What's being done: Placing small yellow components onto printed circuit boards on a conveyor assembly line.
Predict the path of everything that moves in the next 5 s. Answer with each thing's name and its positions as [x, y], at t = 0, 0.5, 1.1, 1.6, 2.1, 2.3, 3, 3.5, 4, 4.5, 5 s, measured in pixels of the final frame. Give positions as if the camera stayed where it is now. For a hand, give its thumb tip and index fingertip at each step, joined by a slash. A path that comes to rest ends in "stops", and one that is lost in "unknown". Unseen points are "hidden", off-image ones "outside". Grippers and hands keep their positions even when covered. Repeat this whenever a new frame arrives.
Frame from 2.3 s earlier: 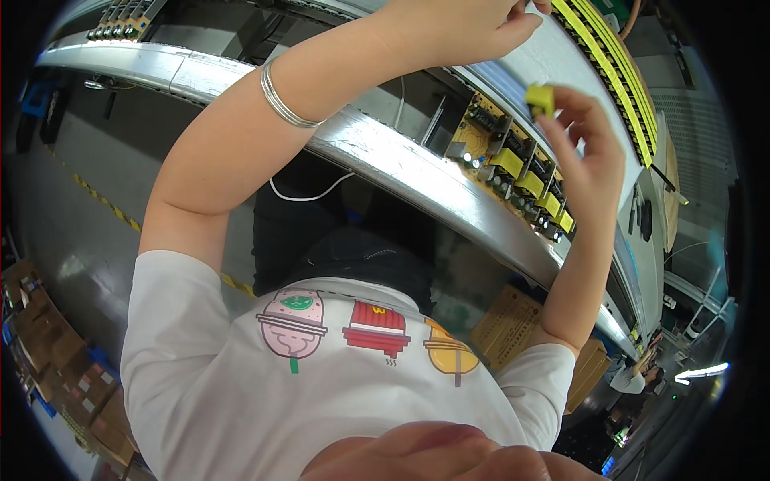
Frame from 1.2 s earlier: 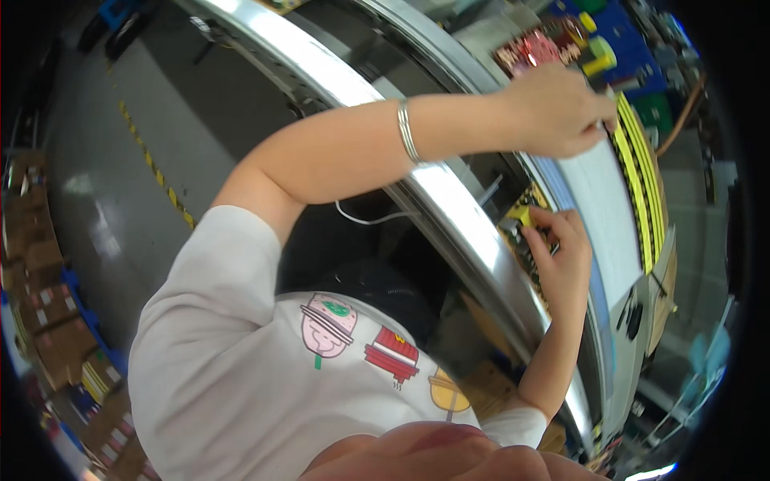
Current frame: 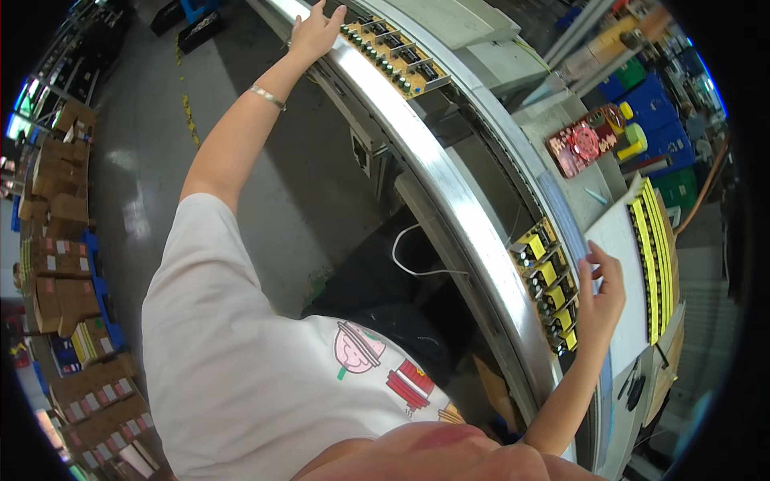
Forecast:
small yellow transformer: hidden [649, 276] [647, 260] [544, 256] [540, 261] [571, 328] stops
small yellow transformer: hidden hidden hidden [644, 259] [644, 259] [644, 259] [643, 253] [543, 254] [542, 259] [566, 304] [566, 304]
circuit board panel: [391, 54] [455, 134] [486, 176] [534, 243] stops
left hand: [344, 9]/[324, 9] [384, 61]/[382, 49] [420, 111]/[425, 86] [503, 160]/[513, 118] [620, 211]/[617, 195] [617, 207]/[615, 197] [610, 207]/[609, 206] [617, 202]/[618, 199] [618, 206]/[619, 202] [601, 219]/[599, 219] [608, 209]/[608, 209]
right hand: [584, 262]/[590, 246] [641, 281]/[653, 272] [637, 265]/[647, 256] [547, 270]/[554, 259] [543, 275]/[547, 266] [607, 260]/[611, 251] [639, 262]/[648, 257] [543, 273]/[549, 261] [547, 277]/[552, 264] [639, 276]/[652, 264] [629, 269]/[639, 261]

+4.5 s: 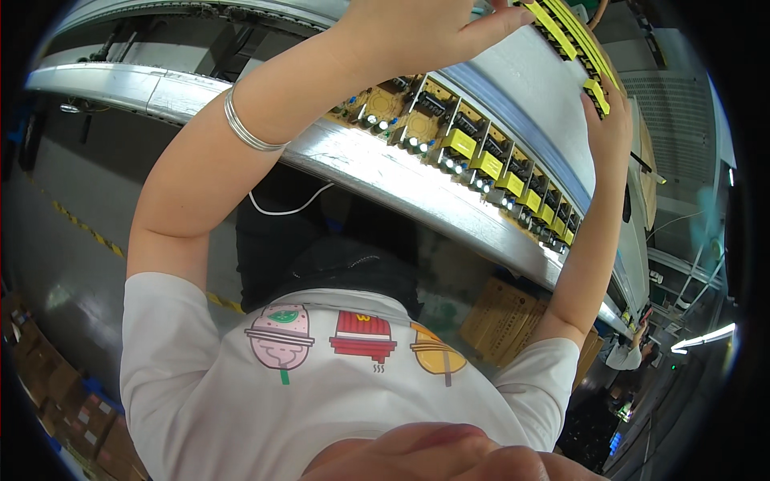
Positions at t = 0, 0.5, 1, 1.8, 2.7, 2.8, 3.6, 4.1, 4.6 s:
small yellow transformer: [592, 88] [568, 77] [437, 131] [452, 141] [479, 159] stops
small yellow transformer: hidden hidden [589, 95] [589, 95] [588, 93] [549, 85] [452, 138] [471, 151] [471, 151]
small yellow transformer: hidden hidden hidden hidden [555, 50] [555, 50] [555, 50] [562, 51] [489, 105]
left hand: [505, 44]/[502, 45] [511, 28]/[510, 28] [517, 24]/[515, 19] [516, 27]/[514, 25] [513, 33]/[506, 35] [504, 25]/[494, 24] [506, 28]/[501, 28] [488, 30]/[481, 32] [497, 27]/[490, 25]
right hand: [583, 95]/[593, 79] [568, 92]/[578, 79] [460, 148]/[457, 121] [475, 159]/[470, 134] [588, 106]/[596, 94] [549, 105]/[554, 80] [476, 155]/[467, 129] [557, 58]/[568, 47] [494, 125]/[494, 98]

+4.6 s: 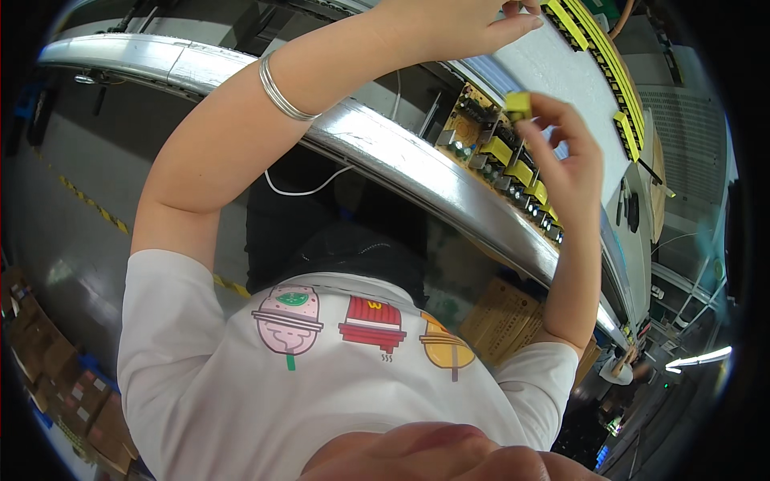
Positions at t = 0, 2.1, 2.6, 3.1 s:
small yellow transformer: [517, 106] [366, 75] stops
circuit board panel: hidden [558, 221] [416, 88] [342, 44]
circuit board panel: [515, 170] [449, 120] [332, 33] outside
glue dispenser with blue nozzle: hidden hidden [430, 17] [508, 44]
right hand: [520, 126]/[522, 100] [599, 229]/[582, 255] [516, 118]/[485, 148] [492, 82]/[464, 129]

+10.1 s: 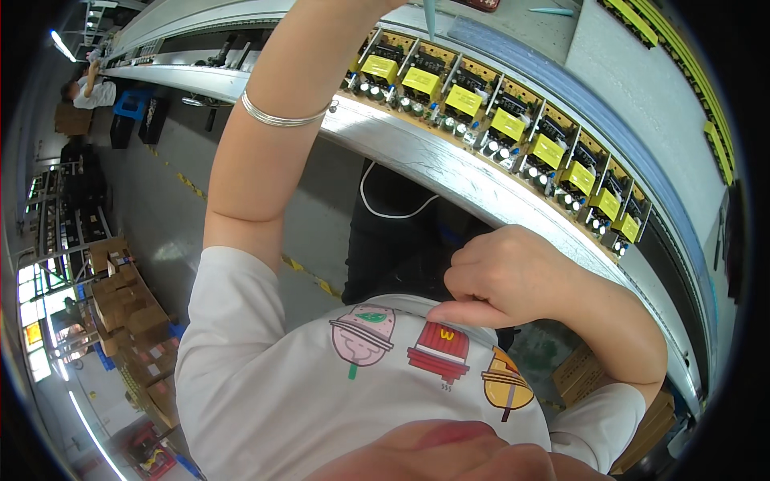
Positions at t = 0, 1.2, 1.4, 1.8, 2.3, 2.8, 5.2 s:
glue dispenser with blue nozzle: [431, 17] [417, 12] [441, 33] outside outside outside hidden
right hand: [436, 310]/[484, 295] [438, 321]/[486, 301] [438, 321]/[489, 301] [432, 321]/[484, 302] [400, 318]/[454, 300] [393, 308]/[433, 297] [314, 232]/[348, 215]

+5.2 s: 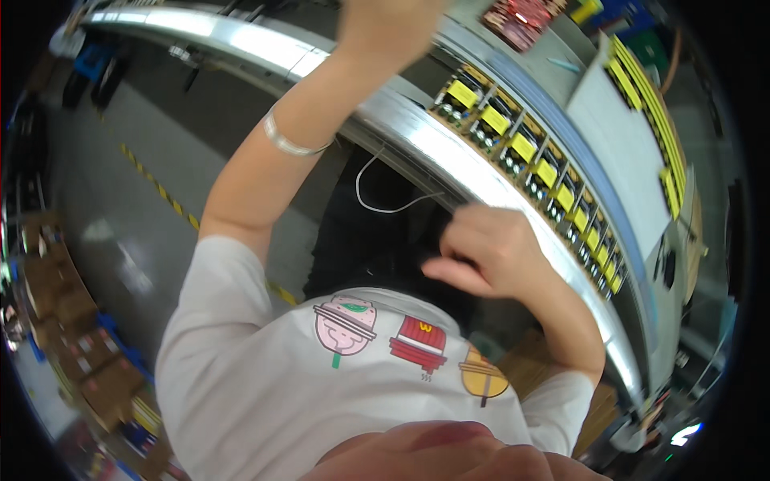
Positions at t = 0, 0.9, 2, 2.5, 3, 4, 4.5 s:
small yellow transformer: [665, 173] [665, 173] [665, 173] [665, 173] [665, 173] [665, 173] [613, 120]
circuit board panel: [600, 255] [599, 257] hidden hidden hidden [599, 272] [599, 272]
circuit board panel: [521, 147] [544, 176] [577, 257] stops
circuit board panel: hidden outside outside outside outside [324, 36] [399, 73]
left hand: outside outside outside/[165, 2] outside/[156, 0] [163, 16]/[149, 24] [389, 80]/[370, 69] [473, 126]/[454, 106]
right hand: [427, 266]/[457, 253] [433, 135]/[459, 142] [545, 186]/[542, 183] [487, 155]/[484, 156] [486, 161]/[483, 160] [492, 142]/[487, 135] [603, 119]/[616, 114]

